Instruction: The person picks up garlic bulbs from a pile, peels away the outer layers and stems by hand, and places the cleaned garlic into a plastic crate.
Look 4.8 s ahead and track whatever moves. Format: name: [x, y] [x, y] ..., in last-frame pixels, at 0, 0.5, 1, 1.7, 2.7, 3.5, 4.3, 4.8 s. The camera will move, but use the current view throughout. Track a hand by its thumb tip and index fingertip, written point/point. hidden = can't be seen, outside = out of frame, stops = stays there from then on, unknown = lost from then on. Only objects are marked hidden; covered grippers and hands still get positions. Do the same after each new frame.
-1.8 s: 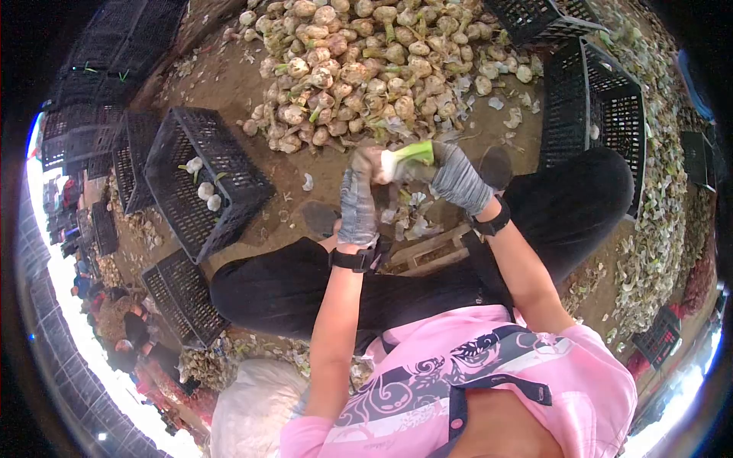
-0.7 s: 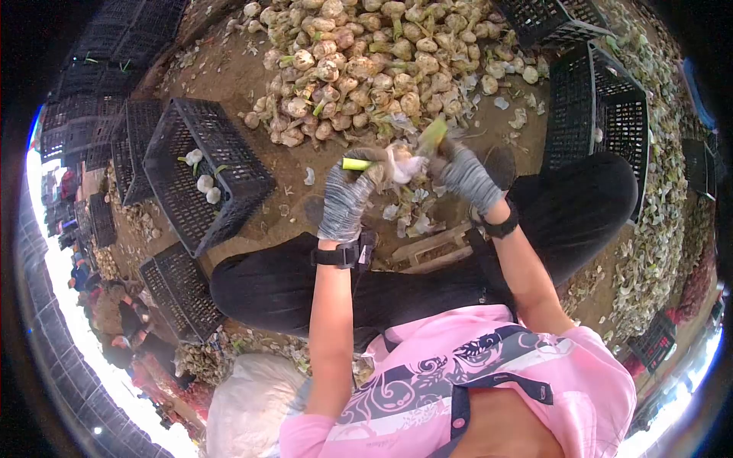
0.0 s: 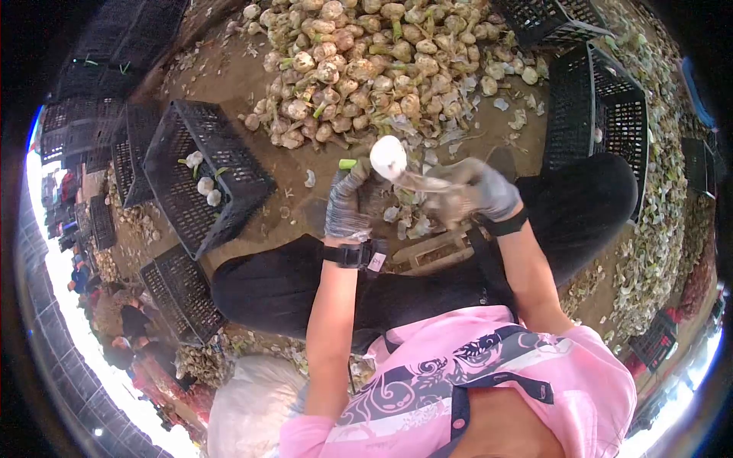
white garlic bulb with green stem: [388, 156] [240, 150] [193, 156] hidden hidden hidden hidden hidden
small garlic bulb with thin green stem: hidden hidden hidden [408, 154] [387, 168] [402, 177] [388, 168] [407, 171]
left hand: [366, 164]/[371, 153] [229, 181]/[237, 165] [341, 104]/[317, 98] [404, 162]/[397, 138] [369, 158]/[368, 155] [401, 168]/[396, 160] [365, 163]/[373, 153] [396, 166]/[402, 158]
right hand: [441, 198]/[434, 193] [428, 189]/[434, 182] [422, 185]/[428, 177] [429, 146]/[419, 137] [413, 186]/[409, 164] [433, 165]/[428, 158] [426, 155]/[419, 148] [421, 160]/[423, 154]

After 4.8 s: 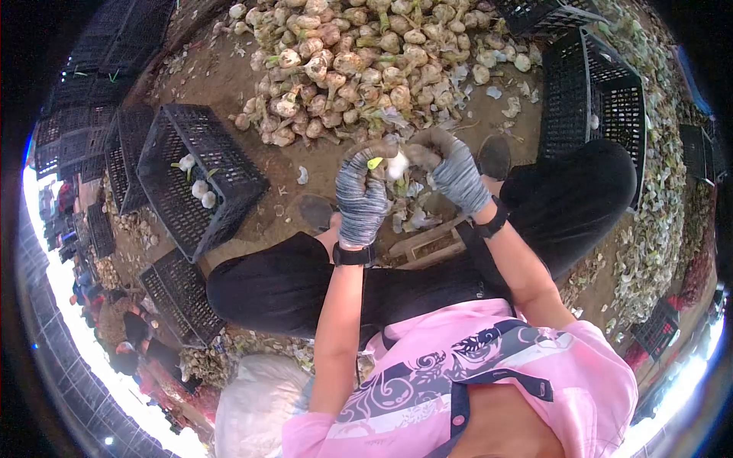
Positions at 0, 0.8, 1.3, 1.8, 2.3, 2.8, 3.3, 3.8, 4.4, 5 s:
small garlic bulb with thin green stem: [395, 165] [379, 165] [394, 152] [632, 126] hidden hidden hidden hidden hidden hidden
large garlic bulb with thick green stem: hidden hidden hidden hidden [362, 83] [408, 146] [386, 142] [397, 140] [395, 166] [356, 139]
left hand: [383, 161]/[390, 152] [362, 161]/[368, 154] [373, 153]/[380, 146] [336, 95]/[310, 87] [352, 101]/[343, 76] [406, 168]/[398, 131] [362, 134]/[374, 127] [396, 146]/[388, 134] [374, 151]/[380, 140] [345, 147]/[355, 133]
right hand: [409, 153]/[412, 147] [400, 162]/[392, 142] [409, 152]/[409, 134] [596, 119]/[581, 124] [451, 111]/[440, 109] [433, 131]/[427, 124] [418, 161]/[412, 147] [419, 156]/[420, 126] [446, 131]/[431, 127] [398, 174]/[403, 158]

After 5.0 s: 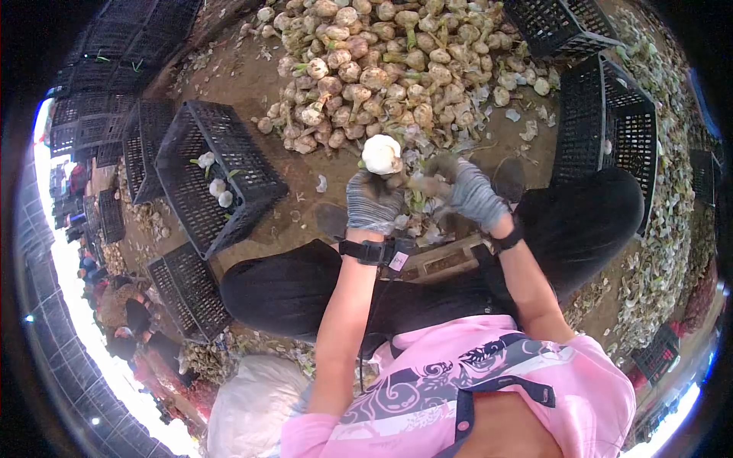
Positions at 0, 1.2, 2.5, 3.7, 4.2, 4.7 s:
large purple-tinged garlic bulb: hidden hidden hidden [432, 169] [411, 181] [424, 186]
left hand: [371, 162]/[381, 150] [390, 90]/[367, 73] [429, 219]/[428, 203] [444, 197]/[421, 152] [382, 149]/[417, 167] [419, 188]/[430, 169]
right hand: [420, 192]/[425, 177] [434, 163]/[430, 151] [449, 162]/[458, 163] [464, 164]/[459, 145] [446, 200]/[441, 178] [496, 144]/[488, 152]

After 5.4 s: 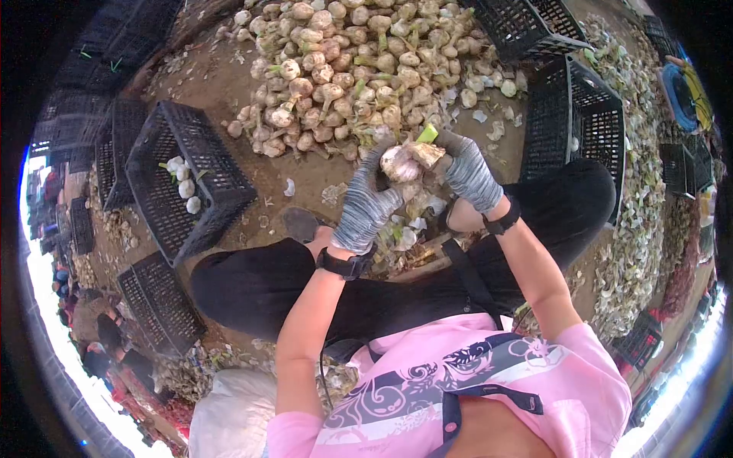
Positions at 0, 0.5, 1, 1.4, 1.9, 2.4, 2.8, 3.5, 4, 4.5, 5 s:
large purple-tinged garlic bulb: [401, 164] [389, 166] [379, 156] [377, 169] [390, 171] [391, 179] [360, 139] [345, 171] [174, 178] hidden hidden
left hand: [417, 188]/[397, 142] [371, 150]/[397, 151] [380, 154]/[386, 144] [353, 136]/[385, 154] [381, 162]/[378, 152] [357, 168]/[366, 148] [337, 142]/[351, 134] [319, 156]/[335, 150] [262, 128]/[263, 128] [384, 157]/[382, 149] [347, 161]/[347, 147]
right hand: [423, 158]/[419, 141] [424, 170]/[413, 153] [405, 168]/[401, 151] [413, 184]/[402, 165] [426, 160]/[415, 152] [425, 153]/[417, 149] [426, 179]/[418, 144] [410, 143]/[405, 133] [407, 188]/[407, 181] [409, 184]/[417, 177] [409, 187]/[414, 176]

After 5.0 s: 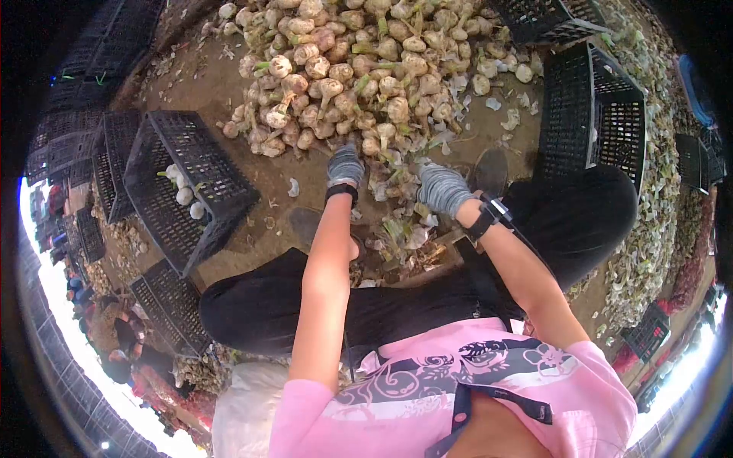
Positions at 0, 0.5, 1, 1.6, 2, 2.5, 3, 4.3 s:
small pinkish garlic bulb: hidden [387, 148] [413, 177] [414, 183] [407, 186] [408, 194] [402, 184] [388, 189]
left hand: [351, 159]/[351, 142] [385, 155]/[383, 134] [422, 205]/[416, 162] [428, 204]/[405, 160] [396, 195]/[406, 166] [392, 191]/[407, 200] [410, 193]/[408, 167] [391, 183]/[382, 168]
right hand: [419, 191]/[423, 178] [423, 141]/[417, 135] [444, 158]/[432, 142] [437, 172]/[426, 162] [428, 182]/[425, 169] [427, 186]/[424, 167] [426, 181]/[422, 162] [435, 189]/[427, 172]

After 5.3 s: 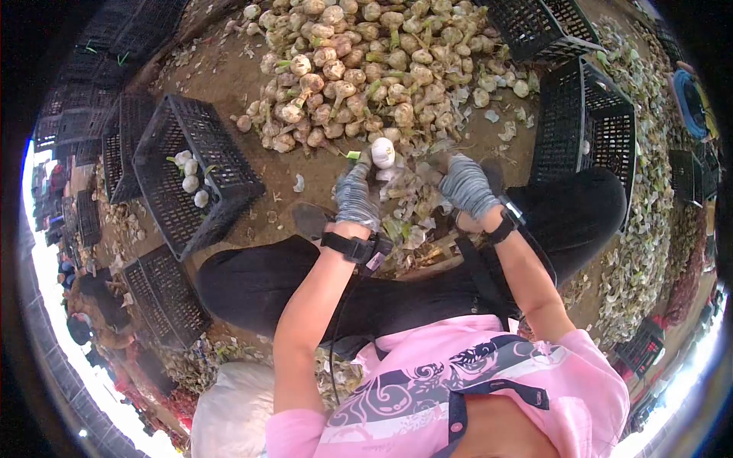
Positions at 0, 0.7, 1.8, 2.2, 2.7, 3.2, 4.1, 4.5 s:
small pinkish garlic bulb: [383, 152] [479, 153] hidden hidden hidden hidden hidden hidden
small garlic bulb with long green stem: hidden hidden [424, 146] [418, 159] [396, 166] [412, 177] [393, 142] [398, 147]
left hand: [366, 154]/[376, 151] [414, 183]/[412, 175] [440, 167]/[426, 134] [427, 166]/[421, 145] [372, 139]/[400, 160] [418, 170]/[415, 156] [375, 139]/[390, 135] [382, 147]/[387, 145]
right hand: [432, 186]/[439, 164] [493, 134]/[481, 134] [440, 147]/[435, 141] [446, 157]/[438, 148] [421, 185]/[418, 167] [443, 167]/[434, 154] [434, 166]/[433, 148] [457, 130]/[453, 120]

